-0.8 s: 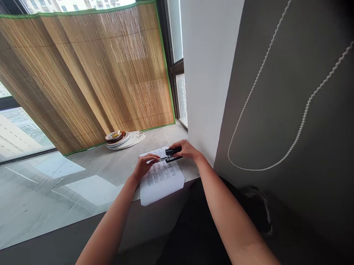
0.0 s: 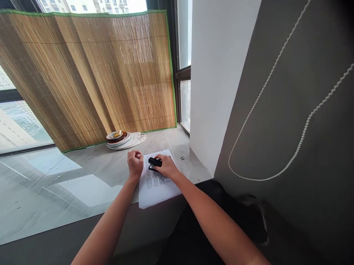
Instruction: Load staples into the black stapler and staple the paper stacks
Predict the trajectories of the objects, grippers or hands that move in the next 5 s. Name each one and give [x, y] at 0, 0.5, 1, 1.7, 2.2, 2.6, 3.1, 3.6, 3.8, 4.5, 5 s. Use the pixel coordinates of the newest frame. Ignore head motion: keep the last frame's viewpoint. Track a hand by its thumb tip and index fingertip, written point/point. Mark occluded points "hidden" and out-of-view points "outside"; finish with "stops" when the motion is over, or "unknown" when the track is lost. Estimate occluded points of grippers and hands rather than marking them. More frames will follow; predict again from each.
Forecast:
black stapler: [155, 163] [142, 170] stops
stack of printed paper: [159, 180] [159, 180] [159, 180] [143, 183] [141, 183] [141, 184] [155, 181] [161, 181] [161, 180] [152, 184] [154, 180]
strip of staples: [182, 158] [180, 157] hidden hidden hidden hidden [163, 151] [154, 153] [135, 151] [124, 158] [124, 157]
left hand: [140, 155]/[140, 154] [145, 162]/[150, 161] [147, 163]/[151, 161] [125, 166]/[129, 162] [131, 168]/[133, 163] [131, 169]/[134, 164] [142, 166]/[145, 161] [151, 156]/[156, 153] [136, 154]/[139, 153] [123, 159]/[127, 154] [149, 156]/[153, 153]
right hand: [152, 167]/[152, 160] [179, 160]/[178, 158] [172, 154]/[172, 152] [147, 164]/[146, 159] [164, 153]/[159, 152] [170, 153]/[166, 153] [164, 153]/[161, 151] [152, 154]/[155, 151] [159, 156]/[160, 156] [151, 161]/[149, 162] [152, 157]/[154, 158]

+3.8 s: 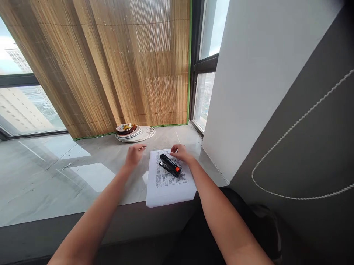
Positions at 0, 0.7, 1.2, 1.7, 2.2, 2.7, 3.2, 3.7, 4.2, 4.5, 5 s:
black stapler: [170, 165] [170, 165] [170, 165] [175, 139] [176, 143] [170, 142] [167, 144] [164, 145] [161, 147] stops
stack of printed paper: [170, 179] [160, 182] [162, 178] [167, 179] [167, 185] stops
strip of staples: [144, 146] [132, 152] stops
left hand: [145, 149]/[148, 148] [132, 152]/[136, 148] [158, 152]/[162, 150] [164, 155]/[170, 149] [175, 165]/[178, 157] [174, 163]/[180, 156] [175, 165]/[181, 157] stops
right hand: [169, 154]/[170, 153] [160, 158]/[158, 159] [162, 154]/[164, 155] [184, 144]/[179, 139] [184, 151]/[178, 145] [180, 148]/[175, 145] [179, 149]/[172, 146] [176, 150]/[168, 147] [176, 150]/[168, 148] stops

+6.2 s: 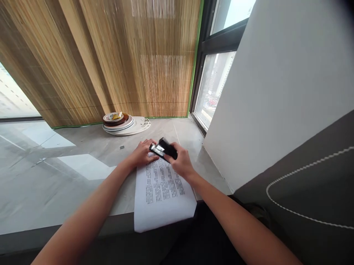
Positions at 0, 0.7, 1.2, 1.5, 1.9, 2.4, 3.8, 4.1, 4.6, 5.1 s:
black stapler: [164, 149] [160, 159] [162, 158] [161, 156] [161, 146] [166, 153] [162, 160] [162, 160] [161, 152] [166, 149]
strip of staples: [122, 147] [122, 147] [122, 147] [122, 147] [122, 147] [122, 147] hidden [128, 141] [150, 141] [157, 150]
left hand: [157, 157]/[158, 154] [157, 150]/[158, 149] [146, 141]/[149, 140] [135, 132]/[143, 131] [145, 137]/[157, 141] [142, 137]/[143, 133] [126, 150]/[129, 149] [128, 146]/[132, 143] [151, 143]/[151, 140] [157, 151]/[157, 148]
right hand: [165, 155]/[166, 149] [168, 152]/[162, 151] [172, 149]/[167, 152] [164, 162]/[161, 154] [164, 156]/[154, 157] [167, 156]/[166, 148] [186, 138]/[182, 140] [178, 139]/[175, 139] [162, 158]/[160, 152] [166, 154]/[164, 148]

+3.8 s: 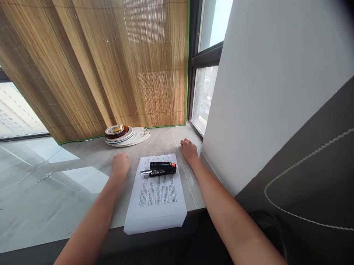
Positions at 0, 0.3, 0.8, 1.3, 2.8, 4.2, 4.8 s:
black stapler: [162, 169] [162, 169] [161, 161] [165, 157] [165, 158] [146, 164] [165, 168]
stack of printed paper: [157, 193] [157, 193] [157, 193] [157, 193] [157, 193] [157, 193] [177, 192]
strip of staples: hidden [129, 151] [149, 151] [155, 159] [156, 159] hidden hidden
left hand: [127, 160]/[129, 159] [129, 156]/[132, 153] [149, 153]/[150, 149] [155, 160]/[155, 157] [156, 161]/[156, 158] [147, 156]/[143, 149] [136, 144]/[138, 146]
right hand: [184, 146]/[180, 148] [176, 147]/[173, 148] [161, 167]/[159, 161] [164, 162]/[162, 157] [166, 162]/[163, 157] [146, 169]/[144, 162] [164, 161]/[163, 158]

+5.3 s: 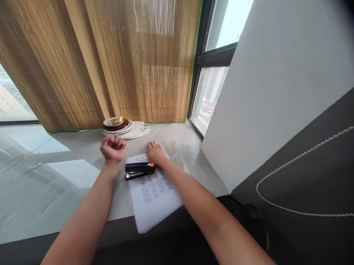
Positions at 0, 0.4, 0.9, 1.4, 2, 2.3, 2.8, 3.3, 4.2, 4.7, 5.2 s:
black stapler: [140, 170] [140, 170] [140, 170] [157, 162] [184, 144] [189, 147] [185, 149] [182, 150] [178, 150] stops
stack of printed paper: [153, 190] [134, 192] [167, 183] [169, 183] [159, 187] [159, 189] [165, 194] stops
left hand: [111, 134]/[109, 146] [85, 139]/[87, 150] [141, 144]/[141, 143] [151, 153]/[156, 151] [156, 154]/[156, 154] [165, 161]/[166, 154] [167, 164]/[174, 157] [167, 166]/[177, 159] stops
right hand: [147, 151]/[148, 145] [134, 151]/[132, 145] [170, 146]/[167, 143] [164, 160]/[163, 153] [184, 149]/[183, 143] [190, 151]/[187, 145] [186, 153]/[183, 147] [177, 151]/[173, 147] [173, 151]/[167, 149] [173, 152]/[167, 150] [172, 154]/[167, 153]

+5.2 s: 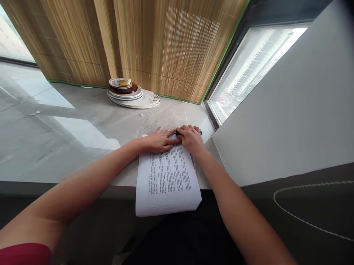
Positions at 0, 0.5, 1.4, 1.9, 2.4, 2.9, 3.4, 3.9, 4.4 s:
black stapler: [185, 133] [195, 125] [167, 137] [172, 138] [172, 139] [171, 138] [172, 126] [173, 127] [166, 135]
stack of printed paper: [167, 174] [159, 170] [156, 164] [164, 165] stops
left hand: [172, 148]/[182, 144] [172, 145]/[175, 139] [161, 132]/[166, 131] [162, 130]/[167, 129] [162, 133]/[165, 129] [162, 134]/[164, 129] [157, 114]/[162, 121] [152, 114]/[153, 113] [166, 127]/[162, 120]
right hand: [180, 135]/[174, 132] [195, 129]/[196, 125] [166, 145]/[166, 136] [175, 139]/[172, 129] [185, 140]/[181, 133] [175, 138]/[174, 132] [177, 132]/[168, 127] [174, 133]/[171, 126] [164, 131]/[159, 125]

